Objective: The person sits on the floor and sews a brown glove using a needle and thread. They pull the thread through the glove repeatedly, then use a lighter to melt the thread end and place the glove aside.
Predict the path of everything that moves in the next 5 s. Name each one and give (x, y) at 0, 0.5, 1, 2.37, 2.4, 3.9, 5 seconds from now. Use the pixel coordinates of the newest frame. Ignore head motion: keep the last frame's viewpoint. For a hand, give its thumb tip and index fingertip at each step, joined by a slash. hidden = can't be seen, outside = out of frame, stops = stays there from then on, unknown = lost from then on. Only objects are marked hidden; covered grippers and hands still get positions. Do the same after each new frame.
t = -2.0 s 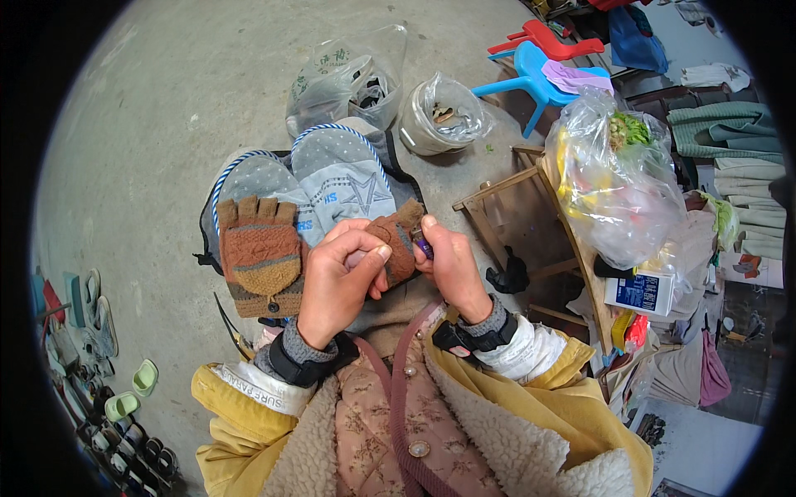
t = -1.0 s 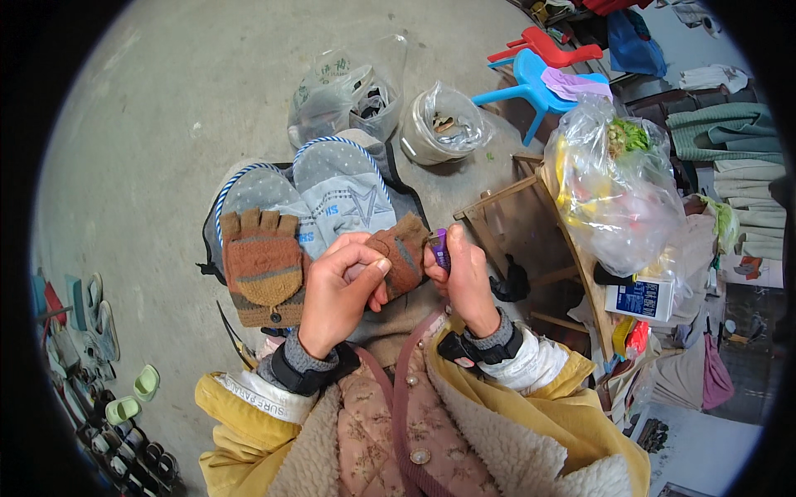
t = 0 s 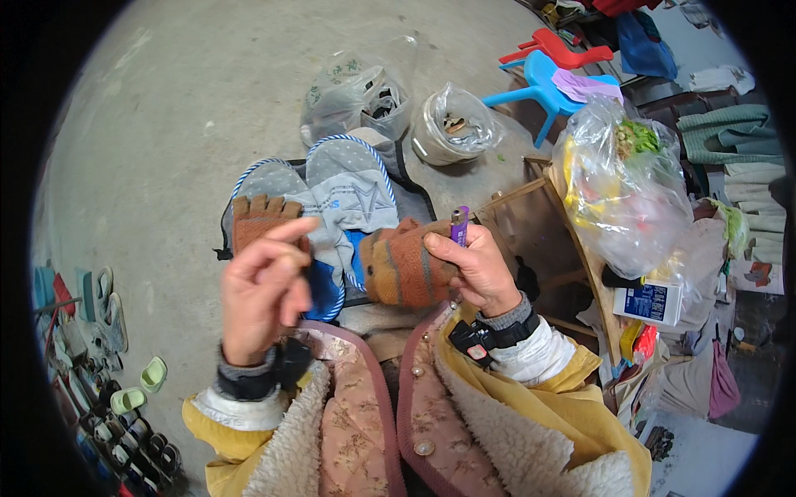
brown striped fingerless glove: (403, 265) (350, 277) (295, 209) (293, 234) (294, 231) (301, 217) (298, 217)
brown striped fingerless glove: (265, 224) (265, 224) (273, 256) (243, 229) (242, 228) (251, 216) (242, 224)
purple lighter: (459, 229) (381, 193) (311, 189) (371, 208) (376, 206) (346, 243) (349, 249)
sewing needle with thread: (298, 255) (162, 292) hidden hidden hidden hidden hidden
left hand: (288, 258)/(298, 264) (163, 297)/(173, 297) (244, 239)/(247, 243) (283, 242)/(277, 225) (282, 241)/(274, 224) (296, 237)/(272, 215) (284, 234)/(271, 218)
right hand: (428, 236)/(419, 238) (354, 231)/(350, 233) (286, 208)/(283, 195) (333, 230)/(337, 216) (337, 227)/(339, 217) (344, 207)/(353, 261) (350, 208)/(358, 266)

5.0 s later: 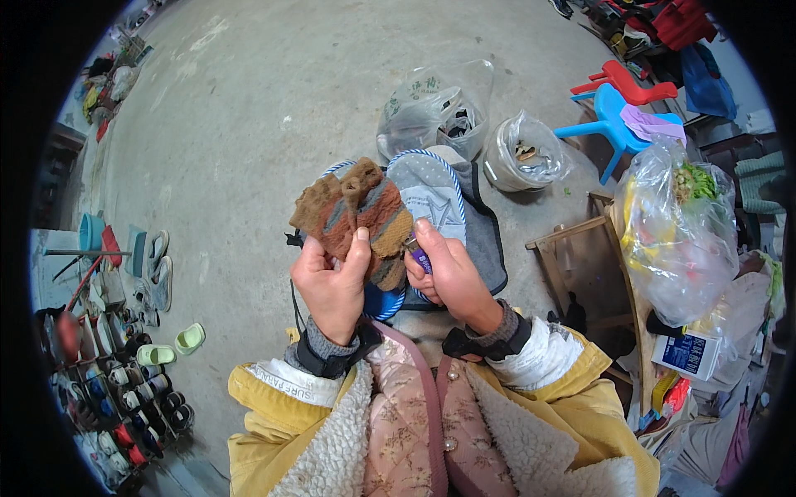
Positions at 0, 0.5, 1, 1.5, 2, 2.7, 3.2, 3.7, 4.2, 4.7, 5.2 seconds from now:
brown striped fingerless glove: (376, 220) (382, 221) (383, 222) (382, 221) (381, 220) (389, 230) (612, 227) (726, 384) (696, 420) (690, 404) (672, 418)
purple lighter: (419, 256) (418, 256) (418, 257) (418, 255) (415, 255) (464, 223) (648, 258) (708, 409) (675, 434) (677, 419) (654, 443)
right hand: (426, 219)/(424, 273) (423, 224)/(422, 267) (420, 226)/(422, 271) (421, 222)/(422, 268) (417, 222)/(418, 266) (427, 231)/(431, 221) (618, 271)/(621, 233) (722, 397)/(716, 395) (690, 429)/(686, 425) (686, 404)/(680, 412) (665, 432)/(661, 427)

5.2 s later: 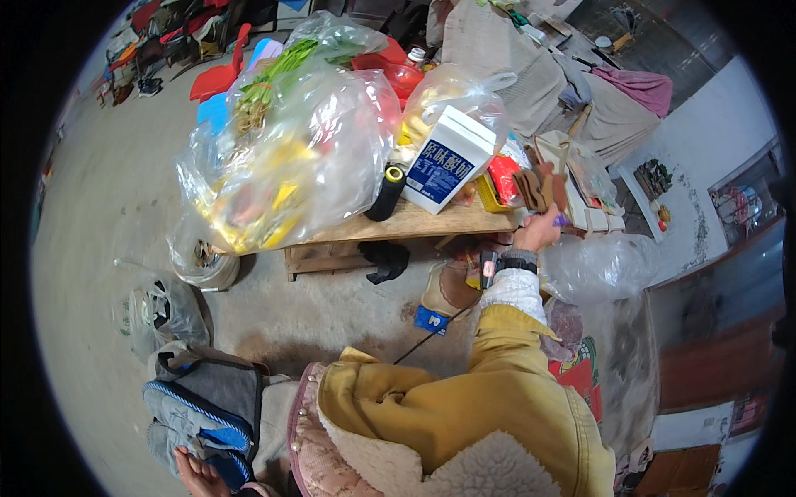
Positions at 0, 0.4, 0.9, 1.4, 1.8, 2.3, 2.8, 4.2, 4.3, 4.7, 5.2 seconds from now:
brown striped fingerless glove: (541, 189) (550, 248) (628, 217) (656, 224) (601, 178) (186, 372) (197, 372) (159, 314) (151, 317) (216, 192) (559, 172)
purple lighter: (560, 221) (574, 274) (654, 260) (686, 272) (494, 312) (197, 322) (205, 338) (170, 295) (164, 293) (301, 156) (592, 183)
grey and blue slippers with dark grey fabric pad: (203, 416) (203, 416) (203, 416) (203, 416) (203, 416) (218, 415) (230, 417) (164, 325) stops
left hand: (171, 449)/(181, 448) (174, 443)/(185, 459) (176, 442)/(185, 440) (184, 448)/(191, 447) (160, 477)/(169, 473) (186, 459)/(202, 464) (197, 468)/(213, 475) (119, 395)/(125, 394) (114, 402)/(119, 402) (78, 357)/(82, 359) (68, 271)/(60, 285)
right hand: (554, 203)/(545, 206) (572, 257)/(566, 257) (650, 234)/(641, 236) (682, 244)/(669, 252) (638, 194)/(619, 186) (198, 347)/(193, 342) (202, 352)/(204, 353) (164, 305)/(165, 308) (158, 305)/(159, 310) (262, 168)/(265, 183) (579, 171)/(575, 179)

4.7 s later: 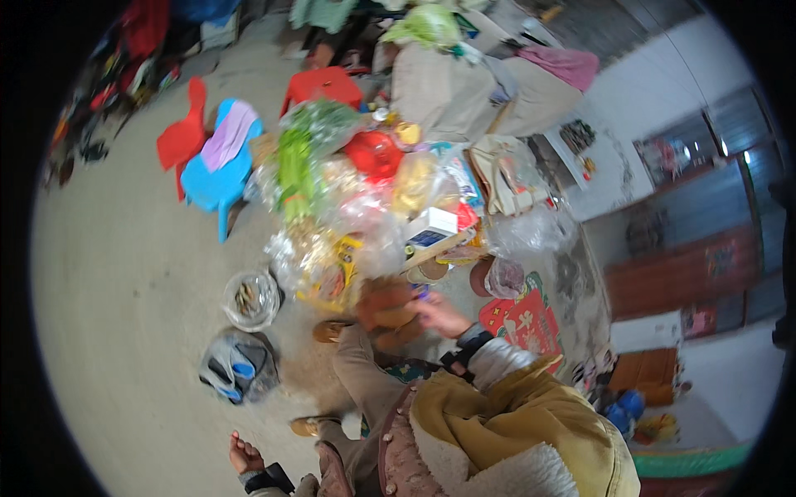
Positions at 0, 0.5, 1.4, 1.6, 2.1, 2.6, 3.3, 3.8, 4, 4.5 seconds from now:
brown striped fingerless glove: (388, 312) (495, 207) hidden hidden hidden hidden hidden hidden hidden hidden
purple lighter: (422, 296) (516, 210) (473, 199) (352, 279) (167, 458) hidden hidden hidden hidden hidden
left hand: (229, 435)/(234, 433) (213, 386)/(221, 401) (238, 456)/(240, 453) outside outside outside unknown
right hand: (411, 303)/(409, 305) (508, 204)/(505, 208) (473, 185)/(463, 199) (344, 264)/(337, 277) (158, 458)/(163, 458) unknown

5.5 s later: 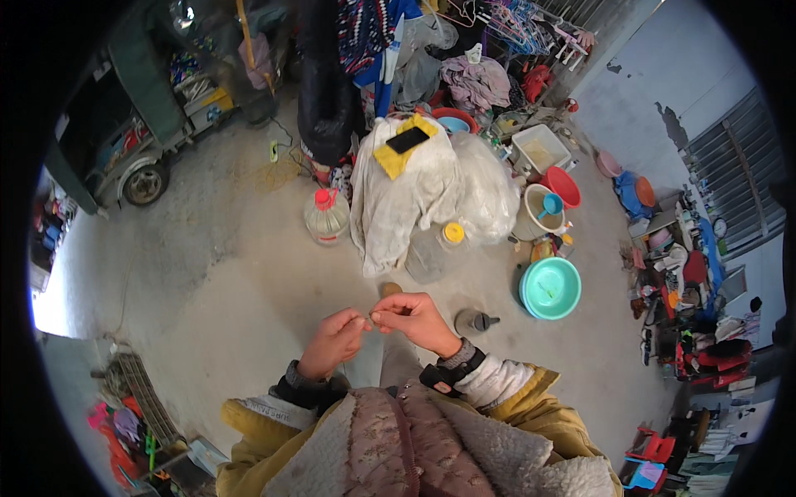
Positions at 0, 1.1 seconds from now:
left hand: (359, 316)/(368, 330) (333, 119)/(340, 128)
right hand: (379, 310)/(375, 309) (423, 148)/(426, 153)

